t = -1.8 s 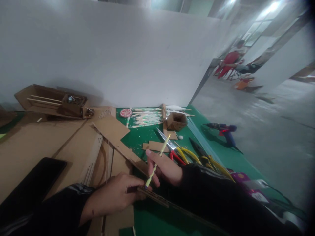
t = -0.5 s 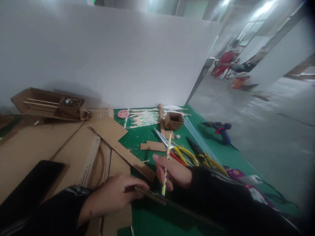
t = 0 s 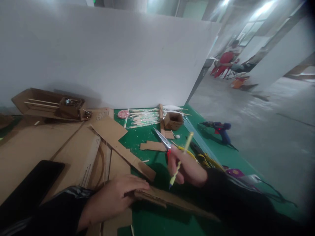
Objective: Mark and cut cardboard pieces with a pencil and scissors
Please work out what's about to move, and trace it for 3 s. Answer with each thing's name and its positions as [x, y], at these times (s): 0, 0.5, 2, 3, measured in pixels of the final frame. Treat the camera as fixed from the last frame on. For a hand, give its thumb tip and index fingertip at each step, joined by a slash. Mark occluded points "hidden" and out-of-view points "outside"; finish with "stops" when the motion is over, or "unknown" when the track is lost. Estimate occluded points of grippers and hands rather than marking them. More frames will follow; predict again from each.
yellow patterned pencil: [181, 161] [222, 170] [225, 167] [159, 177]
wide creased cardboard strip: [177, 202] [160, 173] [160, 159] [121, 150]
small square cardboard piece: [150, 199] [131, 180] [121, 179] [137, 222]
left hand: [140, 192]/[150, 189] [125, 190]/[138, 184] [117, 176]/[134, 167] [126, 158]/[123, 147]
right hand: [173, 145]/[173, 172] [198, 149]/[188, 141] [190, 151]/[190, 169] [172, 163]/[168, 153]

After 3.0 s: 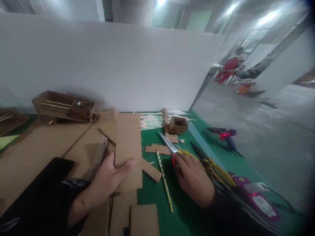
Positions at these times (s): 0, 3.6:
scissors with red and yellow handles: [175, 151] [145, 184]
wide creased cardboard strip: [129, 151] [113, 144]
left hand: [134, 158]/[131, 149] [121, 150]/[117, 142]
right hand: [177, 167]/[173, 157] [142, 204]/[140, 192]

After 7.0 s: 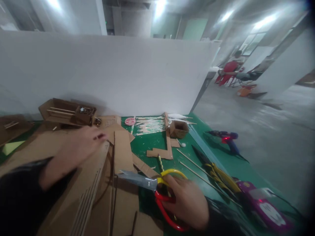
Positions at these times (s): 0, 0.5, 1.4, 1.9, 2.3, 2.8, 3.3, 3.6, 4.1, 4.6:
yellow patterned pencil: [164, 177] [164, 177] [164, 177] [164, 177] [164, 177] [164, 177] [164, 177] [164, 177] [169, 181] [156, 198]
scissors with red and yellow handles: [154, 185] [155, 184] [171, 162] [167, 171] [158, 186] [175, 167] [185, 181] stops
wide creased cardboard strip: [123, 152] [123, 152] [123, 152] [123, 152] [123, 152] [123, 152] [124, 152] [129, 152] [136, 167] [133, 170]
small square cardboard piece: [149, 226] [149, 226] [149, 226] [149, 226] [151, 218] [148, 211] [151, 217] [151, 217] [151, 217] [150, 221]
left hand: [108, 136]/[107, 137] [84, 108]/[83, 110] outside/[156, 205] outside/[148, 191] [143, 216]/[146, 200] [144, 199]/[149, 191] [118, 159]/[115, 149] [123, 163]/[121, 153] [135, 187]/[135, 176] [125, 178]/[115, 157]
right hand: [165, 197]/[162, 185] [166, 195]/[161, 183] [171, 174]/[176, 166] [165, 182]/[169, 181] [156, 205]/[160, 195] [175, 178]/[180, 180] [192, 195]/[197, 191] [187, 192]/[187, 193] [171, 187]/[161, 172] outside/[150, 199]

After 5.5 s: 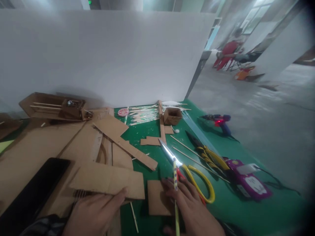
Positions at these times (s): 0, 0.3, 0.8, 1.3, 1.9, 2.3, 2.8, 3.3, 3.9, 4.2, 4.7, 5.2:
yellow patterned pencil: [176, 197] [173, 187] [171, 194] [178, 199] [175, 194] [175, 194] [174, 194] [174, 194] [175, 194] [174, 194] [193, 222] [206, 227]
wide creased cardboard strip: [108, 181] [113, 181] [118, 191] [121, 194] [127, 192] [126, 192] [125, 192] [125, 192] [125, 192] [125, 192] [124, 192] [123, 193]
small square cardboard piece: [161, 198] [158, 187] [160, 192] [161, 196] [158, 188] stops
left hand: [114, 203]/[126, 192] [126, 195]/[126, 187] [132, 203]/[141, 180] [136, 208]/[140, 187] [144, 206]/[150, 184] stops
right hand: [168, 220]/[166, 196] [156, 210]/[163, 182] [165, 207]/[159, 187] [165, 211]/[166, 191] [161, 202]/[163, 188] [161, 203]/[163, 189] [160, 203]/[163, 187] [161, 203]/[163, 187] [161, 202]/[163, 187] [161, 201]/[162, 187] [198, 219]/[182, 216] [161, 194]/[164, 215]

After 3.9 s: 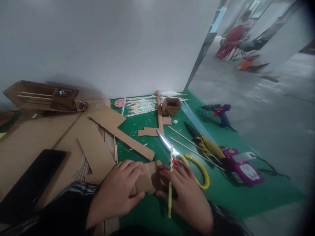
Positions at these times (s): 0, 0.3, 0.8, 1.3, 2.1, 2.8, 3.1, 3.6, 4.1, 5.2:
yellow patterned pencil: [171, 181] [171, 181] [189, 208] [202, 211] [206, 209] [179, 203] [175, 203] [170, 203] [169, 203] [167, 205]
small square cardboard piece: [155, 176] [154, 176] [155, 176] [155, 176] [155, 176] [153, 177] [150, 177] [147, 178] [147, 179] [144, 181]
left hand: [143, 192]/[146, 174] [143, 192]/[145, 174] [142, 192]/[146, 174] [142, 191]/[146, 174] [142, 193]/[146, 174] [143, 192]/[146, 173] [136, 192]/[146, 172] [137, 194]/[148, 170] [134, 195]/[151, 173] [132, 184]/[152, 172]
right hand: [158, 188]/[159, 175] [158, 188]/[159, 175] [193, 204]/[177, 201] [158, 182]/[160, 200] [164, 179]/[164, 198] [165, 184]/[158, 171] [160, 187]/[156, 173] [155, 189]/[152, 174] [156, 191]/[151, 174] [158, 188]/[150, 177]

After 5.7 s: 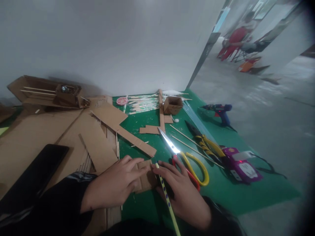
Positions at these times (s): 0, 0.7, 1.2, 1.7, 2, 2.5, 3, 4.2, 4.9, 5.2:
yellow patterned pencil: [168, 200] [200, 214] [166, 190] [165, 192] [167, 188] [167, 185] [174, 182] [214, 181] [182, 191] [163, 189]
wide creased cardboard strip: [123, 173] [121, 176] [118, 178] [119, 177] [119, 177] [119, 177] [119, 177] [119, 177] [116, 169] [114, 170]
left hand: [136, 180]/[154, 168] [136, 181]/[151, 169] [134, 184]/[151, 174] [134, 184]/[151, 173] [133, 184]/[151, 174] [132, 184]/[151, 173] [132, 183]/[153, 172] [135, 182]/[151, 173] [127, 165]/[138, 150] [126, 156]/[133, 140]
right hand: [160, 185]/[152, 173] [157, 191]/[150, 197] [135, 185]/[139, 196] [135, 186]/[137, 196] [138, 183]/[140, 194] [138, 181]/[141, 193] [145, 179]/[148, 191] [174, 170]/[178, 184] [175, 166]/[162, 157] [162, 167]/[155, 162]

